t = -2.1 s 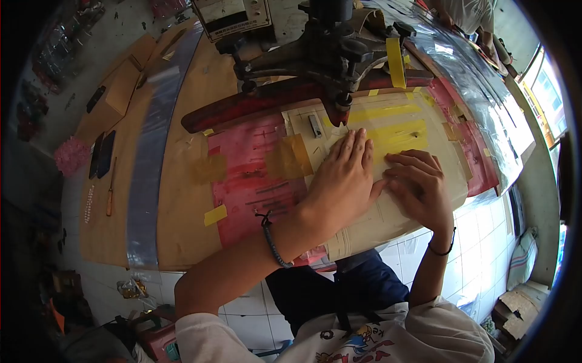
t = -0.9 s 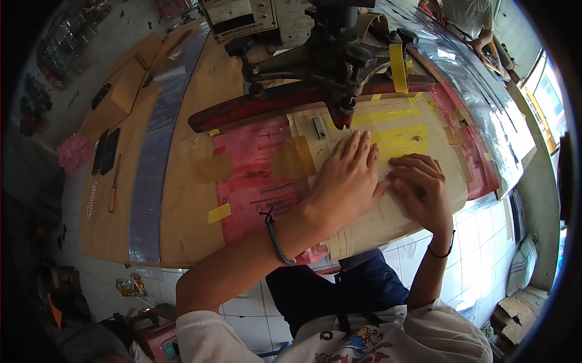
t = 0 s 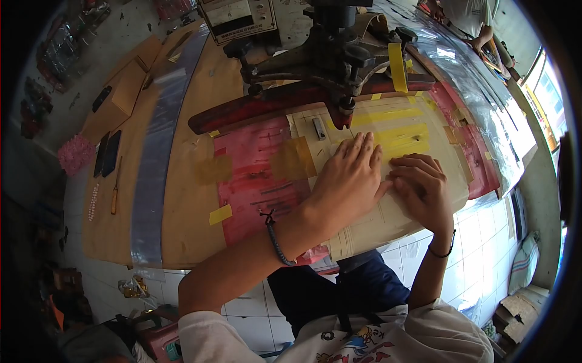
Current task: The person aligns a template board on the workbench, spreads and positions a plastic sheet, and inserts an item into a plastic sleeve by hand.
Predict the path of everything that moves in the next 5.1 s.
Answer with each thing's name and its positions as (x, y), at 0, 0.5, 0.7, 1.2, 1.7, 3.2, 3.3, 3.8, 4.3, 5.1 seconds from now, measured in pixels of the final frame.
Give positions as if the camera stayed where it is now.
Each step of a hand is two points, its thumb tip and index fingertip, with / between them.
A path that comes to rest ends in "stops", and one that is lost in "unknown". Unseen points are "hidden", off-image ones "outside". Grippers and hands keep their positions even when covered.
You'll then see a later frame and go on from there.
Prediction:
small clear plastic sleeve: (386, 180) (386, 181) (387, 183) (387, 185) (388, 197) (393, 179) (392, 179) (391, 176) (392, 177) (397, 178)
left hand: (389, 182)/(374, 145) (389, 184)/(372, 146) (391, 186)/(375, 149) (391, 175)/(389, 156) (406, 181)/(379, 179) (399, 199)/(382, 200) (400, 200)/(382, 199) (401, 191)/(380, 197) (402, 194)/(381, 196) (402, 199)/(385, 194)
right hand: (396, 183)/(397, 174) (396, 182)/(398, 173) (397, 182)/(398, 175) (398, 181)/(400, 173) (391, 194)/(396, 175) (402, 184)/(403, 179) stops

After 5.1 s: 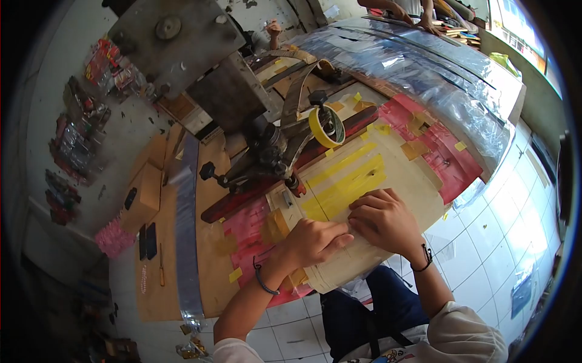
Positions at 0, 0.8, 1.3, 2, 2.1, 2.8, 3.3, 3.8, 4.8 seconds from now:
small clear plastic sleeve: (346, 221) (347, 220) (348, 220) (348, 219) (348, 219) (346, 223) (345, 216) (346, 220) (354, 208)
left hand: (351, 238)/(340, 236) (352, 237)/(339, 238) (353, 238)/(342, 235) (354, 237)/(346, 233) (354, 237)/(345, 233) (356, 250)/(328, 246) (350, 235)/(326, 240) (353, 266)/(331, 258) (337, 208)/(327, 180)
right hand: (356, 223)/(357, 218) (357, 221)/(360, 217) (358, 223)/(360, 219) (358, 224)/(359, 220) (356, 224)/(359, 219) (350, 235)/(342, 211) (354, 231)/(348, 212) (356, 225)/(353, 207) (374, 199)/(381, 167)

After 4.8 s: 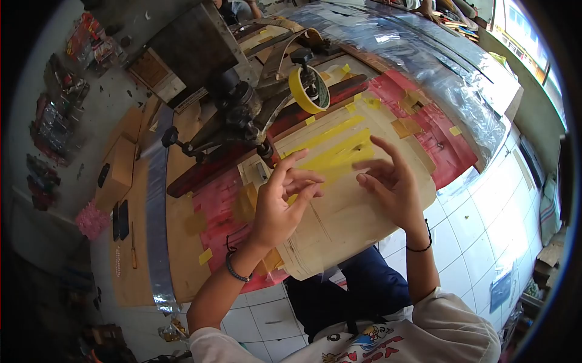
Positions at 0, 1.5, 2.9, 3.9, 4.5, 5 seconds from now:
small clear plastic sleeve: (338, 186) (133, 90) outside outside stops
left hand: (318, 184)/(307, 152) (78, 90)/(124, 102) outside/(299, 13) outside/(284, 6) outside/(284, 14) outside/(291, 18)
right hand: (361, 177)/(370, 142) (142, 23)/(168, 34) outside outside stops

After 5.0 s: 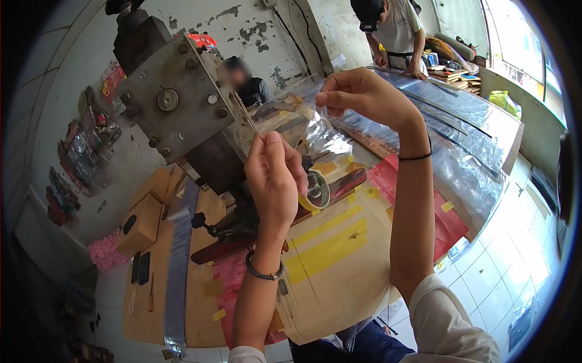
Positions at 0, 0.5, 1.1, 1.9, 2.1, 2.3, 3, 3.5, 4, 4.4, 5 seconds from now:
small clear plastic sleeve: (296, 127) (298, 142) (246, 194) (230, 211) (234, 208) (234, 211) (79, 260) (87, 303) (91, 305) hidden hidden
larger clear plastic sheet: hidden hidden (270, 354) (270, 354) (270, 354) (270, 354) (270, 354) (244, 351) (276, 357) (337, 354) (322, 346)
left hand: (269, 133)/(287, 152) (271, 138)/(280, 163) (214, 185)/(221, 191) (194, 198)/(201, 206) (196, 190)/(206, 202) (218, 190)/(224, 195) (72, 244)/(73, 235) (77, 279)/(78, 279) (77, 280)/(80, 284) (69, 302)/(79, 307) unknown
right hand: (317, 100)/(323, 110) (317, 103)/(327, 115) (275, 172)/(282, 169) (264, 196)/(269, 188) (261, 192)/(267, 186) (252, 193)/(263, 188) (203, 307)/(205, 295) outside/(278, 343) (300, 343)/(300, 336) (434, 315)/(431, 297) unknown

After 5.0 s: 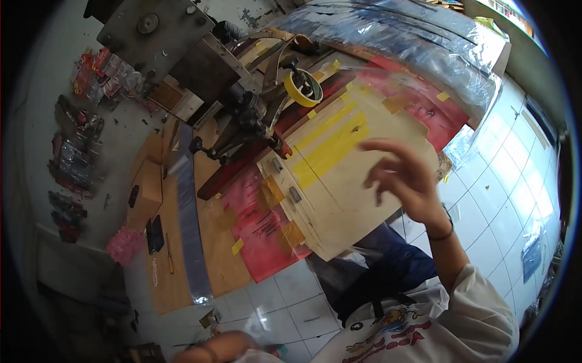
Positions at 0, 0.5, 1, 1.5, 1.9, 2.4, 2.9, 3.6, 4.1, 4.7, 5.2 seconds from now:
larger clear plastic sheet: (349, 251) (324, 224) (305, 186) (303, 151) (322, 140) (321, 166) (320, 157) (323, 146) (329, 141) (337, 141) (347, 137)

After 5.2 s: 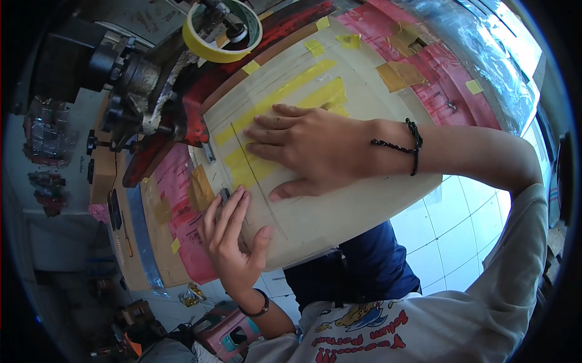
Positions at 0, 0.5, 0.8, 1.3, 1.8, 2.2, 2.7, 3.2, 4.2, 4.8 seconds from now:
larger clear plastic sheet: (275, 181) (273, 180) (269, 180) (270, 177) (261, 177) (261, 176) (266, 173) (270, 174) (266, 173) (258, 181)
left hand: (272, 226)/(246, 194) (277, 232)/(247, 196) (276, 228)/(244, 194) (278, 229)/(244, 194) (280, 231)/(246, 194) (280, 230)/(245, 193) (279, 226)/(242, 187) (277, 227)/(242, 187) (269, 221)/(235, 184) (231, 223)/(212, 197)
right hand: (277, 185)/(251, 142) (279, 187)/(247, 141) (277, 186)/(248, 142) (275, 186)/(252, 159) (272, 179)/(254, 150) (272, 172)/(254, 145) (271, 165)/(250, 140) (271, 171)/(252, 140) (270, 168)/(255, 140) (269, 173)/(255, 159)

